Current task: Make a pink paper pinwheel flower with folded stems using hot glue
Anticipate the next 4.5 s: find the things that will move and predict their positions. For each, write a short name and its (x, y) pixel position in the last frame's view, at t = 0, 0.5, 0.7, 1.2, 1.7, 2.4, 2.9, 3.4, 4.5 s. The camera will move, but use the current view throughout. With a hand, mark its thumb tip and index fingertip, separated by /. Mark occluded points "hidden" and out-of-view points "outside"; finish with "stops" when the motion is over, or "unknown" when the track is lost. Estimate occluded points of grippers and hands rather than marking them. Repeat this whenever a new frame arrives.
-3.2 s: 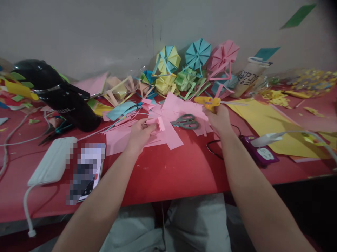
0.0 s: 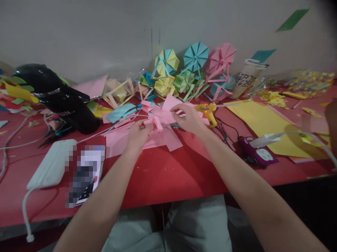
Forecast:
small folded pink paper piece: (147, 105) (147, 105) (159, 104) (175, 113) (171, 117) (168, 120) (162, 122) hidden hidden
right hand: (173, 114)/(169, 114) (153, 107)/(149, 107) (158, 105)/(162, 105) (175, 116)/(174, 112) (171, 122)/(170, 114) (169, 123)/(166, 115) (163, 124)/(155, 114) (158, 130)/(156, 115) (157, 128)/(160, 131)

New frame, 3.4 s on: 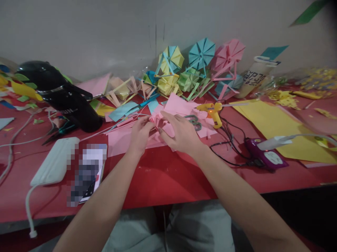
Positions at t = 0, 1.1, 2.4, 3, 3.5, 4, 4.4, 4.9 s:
left hand: (157, 123)/(155, 119) (156, 127)/(154, 117) (163, 126)/(155, 118) unknown
right hand: (160, 129)/(158, 114) (160, 127)/(163, 131) (161, 131)/(158, 130) (161, 132)/(160, 132) (160, 133)/(159, 133) (161, 133)/(159, 133) (161, 135)/(159, 133) (162, 132)/(162, 131)

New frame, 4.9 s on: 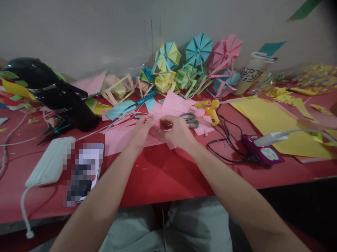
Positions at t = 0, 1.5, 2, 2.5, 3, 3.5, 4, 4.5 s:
pink folded paper pinwheel flower: (155, 124) (159, 125) (162, 125) (163, 123) (164, 124) (166, 127) (163, 127) (162, 127)
left hand: (155, 119)/(154, 117) (158, 128)/(159, 126) (163, 129)/(165, 125) (158, 124)/(162, 122) (161, 125)/(163, 124) (162, 127)/(164, 127) (168, 133)/(167, 126) (159, 130)/(160, 127)
right hand: (159, 130)/(159, 129) (163, 129)/(159, 127) (172, 126)/(163, 127) (163, 130)/(163, 120) (170, 125)/(166, 124) (171, 127)/(167, 127) (166, 130)/(165, 127) (164, 131)/(163, 127)

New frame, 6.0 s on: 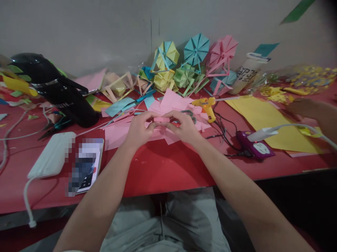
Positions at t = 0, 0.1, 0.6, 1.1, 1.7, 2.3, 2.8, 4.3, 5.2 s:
left hand: (159, 122)/(161, 120) (159, 121)/(161, 119) (164, 126)/(164, 121) (164, 124)/(163, 120) (160, 123)/(157, 126) (156, 122)/(155, 124) (158, 124)/(158, 124) stops
right hand: (163, 123)/(161, 120) (162, 123)/(161, 118) (164, 122)/(163, 120) (166, 122)/(165, 122) (165, 123)/(162, 123) (158, 129)/(158, 117) (161, 124)/(161, 123) stops

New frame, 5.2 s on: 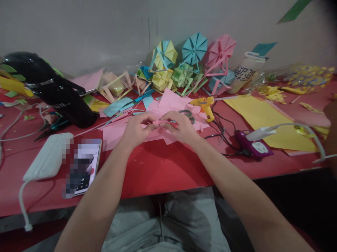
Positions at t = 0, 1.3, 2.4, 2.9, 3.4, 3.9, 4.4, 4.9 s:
pink folded paper pinwheel flower: (160, 122) (164, 115) (158, 112) (156, 111) (158, 111) stops
left hand: (158, 125)/(158, 125) (165, 126)/(159, 118) (147, 107)/(140, 108) (144, 106)/(139, 110) (153, 115)/(147, 112) (151, 116)/(147, 116) stops
right hand: (160, 124)/(159, 124) (165, 114)/(167, 122) (172, 108)/(175, 107) (165, 119)/(167, 117) (167, 113)/(174, 117) (163, 115)/(172, 122) (166, 114)/(173, 121) (168, 114)/(173, 120)

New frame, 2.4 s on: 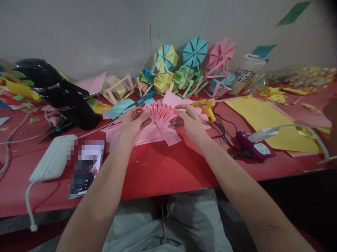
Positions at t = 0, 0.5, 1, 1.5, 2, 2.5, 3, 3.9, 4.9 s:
pink folded paper pinwheel flower: (160, 114) (158, 113) (160, 113) (159, 117) (160, 116) (160, 115) (162, 114) (163, 109) (163, 108)
left hand: (149, 109)/(142, 110) (146, 109)/(141, 112) (155, 116)/(149, 114) (153, 118)/(149, 118) (153, 119)/(149, 117) (151, 117)/(149, 119) (154, 120)/(152, 119) (163, 124)/(165, 116) (161, 124)/(167, 124)
right hand: (174, 110)/(176, 109) (167, 121)/(169, 118) (169, 115)/(175, 119) (165, 117)/(174, 124) (168, 116)/(175, 123) (170, 116)/(175, 122) (172, 117)/(172, 122) (167, 116)/(168, 122) (164, 118)/(163, 118)

